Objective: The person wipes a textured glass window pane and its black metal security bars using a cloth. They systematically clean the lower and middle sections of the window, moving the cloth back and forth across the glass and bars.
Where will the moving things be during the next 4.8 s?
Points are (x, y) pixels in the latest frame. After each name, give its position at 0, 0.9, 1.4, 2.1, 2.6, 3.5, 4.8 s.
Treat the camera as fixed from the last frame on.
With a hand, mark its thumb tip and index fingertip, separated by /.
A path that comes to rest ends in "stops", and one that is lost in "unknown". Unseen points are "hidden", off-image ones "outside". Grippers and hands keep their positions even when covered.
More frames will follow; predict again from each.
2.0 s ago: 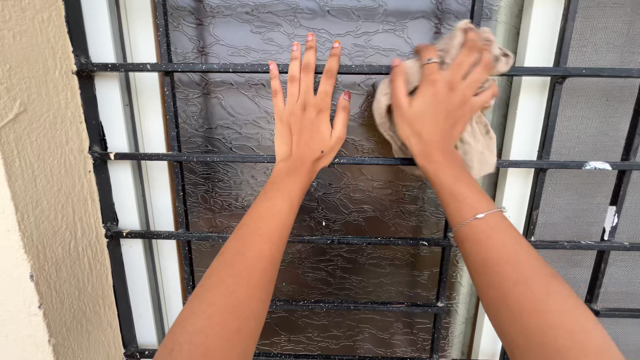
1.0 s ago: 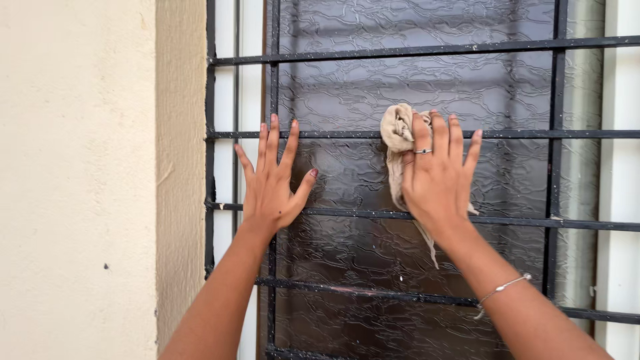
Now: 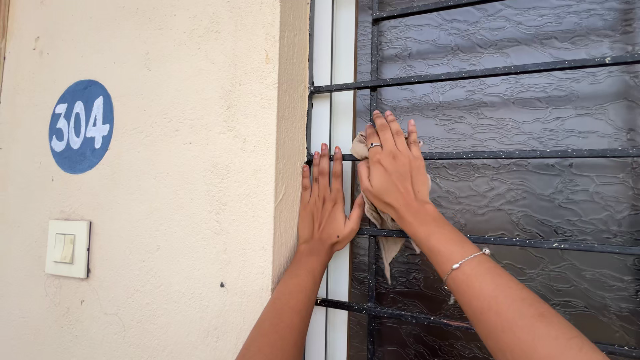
beige cleaning cloth: (380, 195) (434, 208) outside outside outside outside outside
left hand: (362, 196)/(336, 149) (358, 205)/(335, 157) (349, 207)/(328, 162) outside outside outside outside
right hand: (366, 162)/(367, 129) (429, 189)/(399, 165) outside outside outside outside outside

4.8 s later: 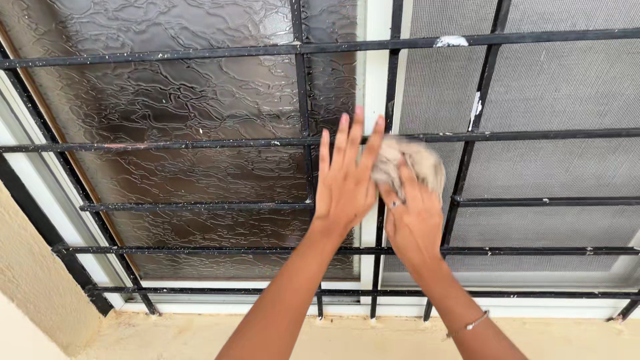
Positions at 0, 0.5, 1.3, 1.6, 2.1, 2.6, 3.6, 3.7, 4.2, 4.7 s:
beige cleaning cloth: (410, 168) (407, 138) (383, 219) (392, 232) (407, 195) (386, 244) (384, 251) (380, 258) (413, 346) (387, 286)
left hand: (372, 167)/(374, 122) (364, 172)/(358, 127) (356, 227)/(339, 193) (373, 228)/(354, 192) (385, 246)/(359, 195) (363, 255)/(352, 219) (362, 288)/(354, 256) (365, 287)/(358, 258) (347, 316)/(340, 291) (349, 311)/(340, 281)
right hand: (396, 202)/(382, 180) (386, 176)/(376, 143) (370, 243)/(362, 219) (379, 266)/(370, 243) (410, 223)/(400, 192) (388, 273)/(374, 250) (381, 296)/(374, 275) (376, 293)/(372, 278) (416, 326)/(417, 311) (374, 300)/(364, 278)

